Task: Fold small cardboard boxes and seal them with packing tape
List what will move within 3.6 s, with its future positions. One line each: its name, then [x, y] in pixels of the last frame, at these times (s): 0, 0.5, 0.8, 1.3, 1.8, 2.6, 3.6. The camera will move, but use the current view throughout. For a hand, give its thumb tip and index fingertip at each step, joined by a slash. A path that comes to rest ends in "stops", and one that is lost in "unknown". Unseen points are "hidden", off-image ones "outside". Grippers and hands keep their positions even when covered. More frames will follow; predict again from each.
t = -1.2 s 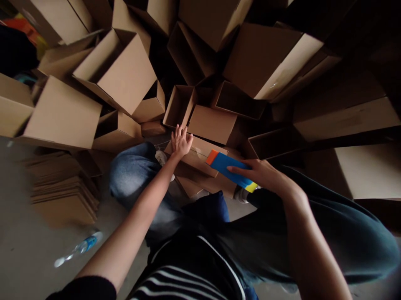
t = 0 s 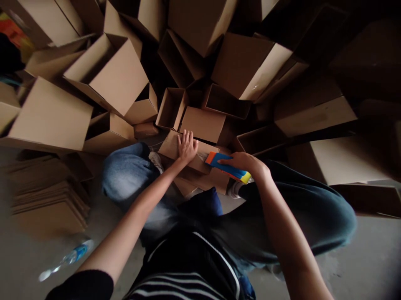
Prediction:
blue and orange tape dispenser: [228, 167] [226, 168] [227, 165] [227, 165] [223, 166] [209, 175] [236, 179]
left hand: [196, 140]/[193, 132] [198, 142]/[194, 140] [206, 144]/[205, 142] [208, 145]/[209, 145] [207, 148]/[205, 148] [199, 146]/[198, 149] [202, 143]/[200, 147]
right hand: [218, 159]/[229, 161] [214, 161]/[224, 162] [218, 159]/[228, 159] [217, 158]/[227, 158] [211, 168]/[220, 161] [211, 185]/[211, 166] [237, 192]/[238, 176]

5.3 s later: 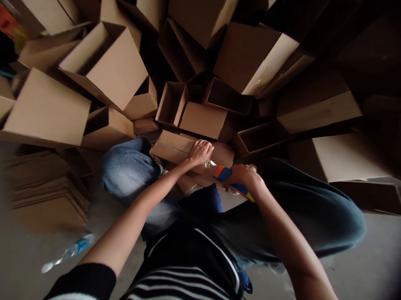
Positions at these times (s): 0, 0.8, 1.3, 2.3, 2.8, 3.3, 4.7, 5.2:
blue and orange tape dispenser: [232, 181] [222, 176] hidden hidden [220, 164] [225, 163] stops

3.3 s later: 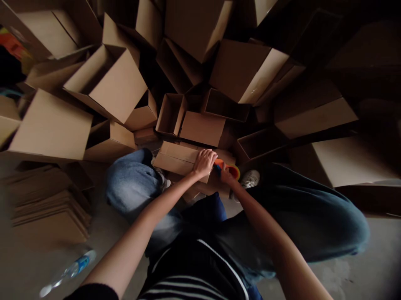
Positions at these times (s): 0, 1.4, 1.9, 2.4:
left hand: [216, 156]/[216, 156] [211, 155]/[213, 154] [210, 155]/[213, 154] [207, 144]/[210, 145]
right hand: [223, 175]/[225, 164] [210, 163]/[206, 171] [212, 164]/[205, 162] [213, 157]/[207, 155]

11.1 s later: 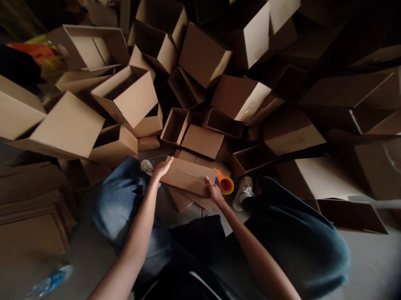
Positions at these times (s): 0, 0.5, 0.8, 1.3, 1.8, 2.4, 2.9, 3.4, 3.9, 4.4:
small oblong cardboard box: [187, 177] [197, 172] [199, 173] [195, 173] stops
right hand: [206, 177]/[203, 182] [217, 168]/[225, 169] [221, 168]/[219, 172] [211, 165]/[212, 156] [208, 162]/[209, 164] stops

